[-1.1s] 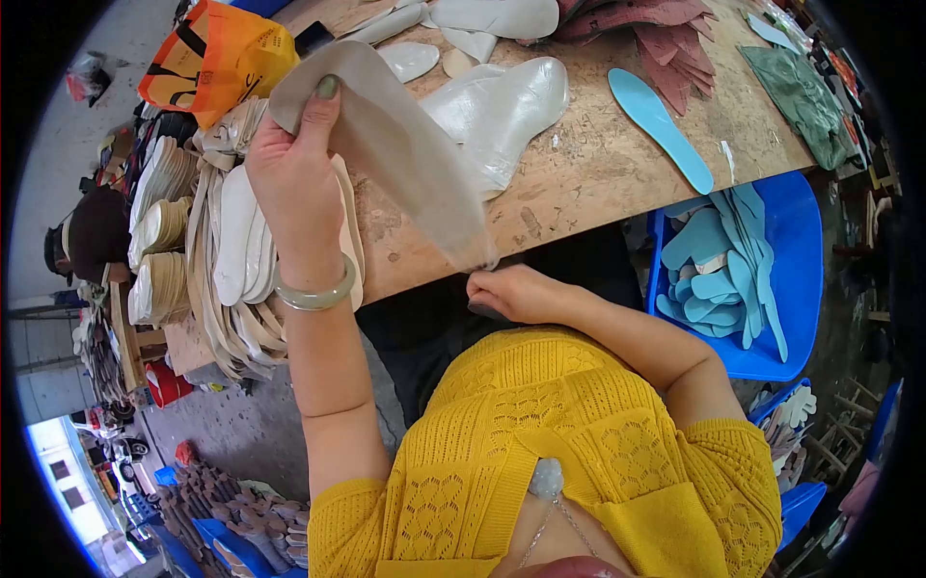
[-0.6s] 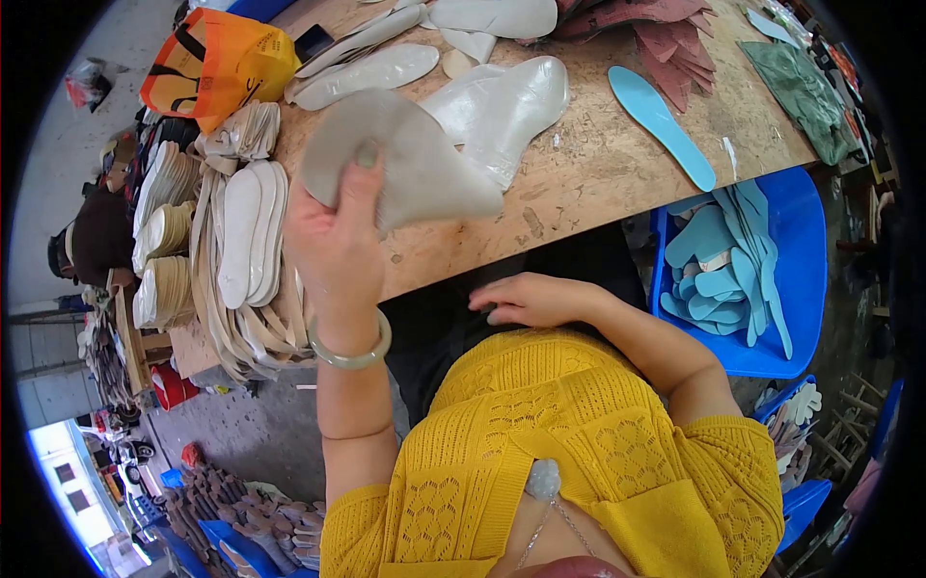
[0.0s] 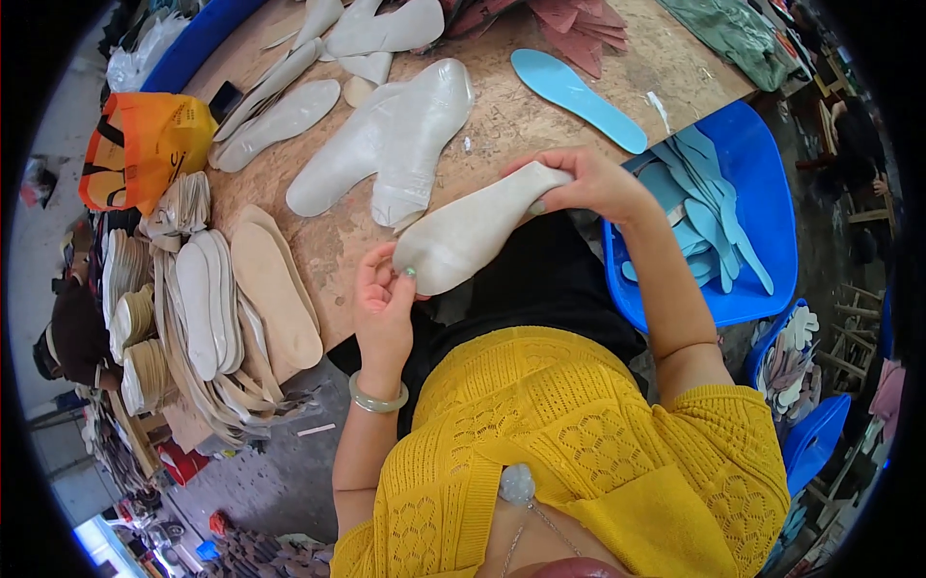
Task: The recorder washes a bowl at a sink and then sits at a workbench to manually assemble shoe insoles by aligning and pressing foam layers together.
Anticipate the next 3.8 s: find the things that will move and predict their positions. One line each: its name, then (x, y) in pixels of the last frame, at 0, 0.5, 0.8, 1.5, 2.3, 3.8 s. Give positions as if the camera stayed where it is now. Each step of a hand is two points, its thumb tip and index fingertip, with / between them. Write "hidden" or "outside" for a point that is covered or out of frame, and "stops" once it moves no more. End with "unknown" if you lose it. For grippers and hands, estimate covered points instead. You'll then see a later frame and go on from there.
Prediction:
grey fabric insole: (475, 227) (479, 192) (466, 200) (476, 181) (476, 181) (501, 223)
glossy film-covered grey insole: (421, 139) (422, 121) (414, 127) (396, 140) stops
left hand: (401, 269)/(384, 241) (387, 186)/(368, 166) (376, 185)/(364, 180) (380, 230)/(380, 195) (416, 289)/(401, 268) (461, 228)/(442, 184)
right hand: (538, 207)/(521, 181) (538, 174)/(520, 144) (521, 167)/(500, 142) (680, 153)/(696, 139) (606, 135)/(590, 115) (532, 164)/(532, 139)

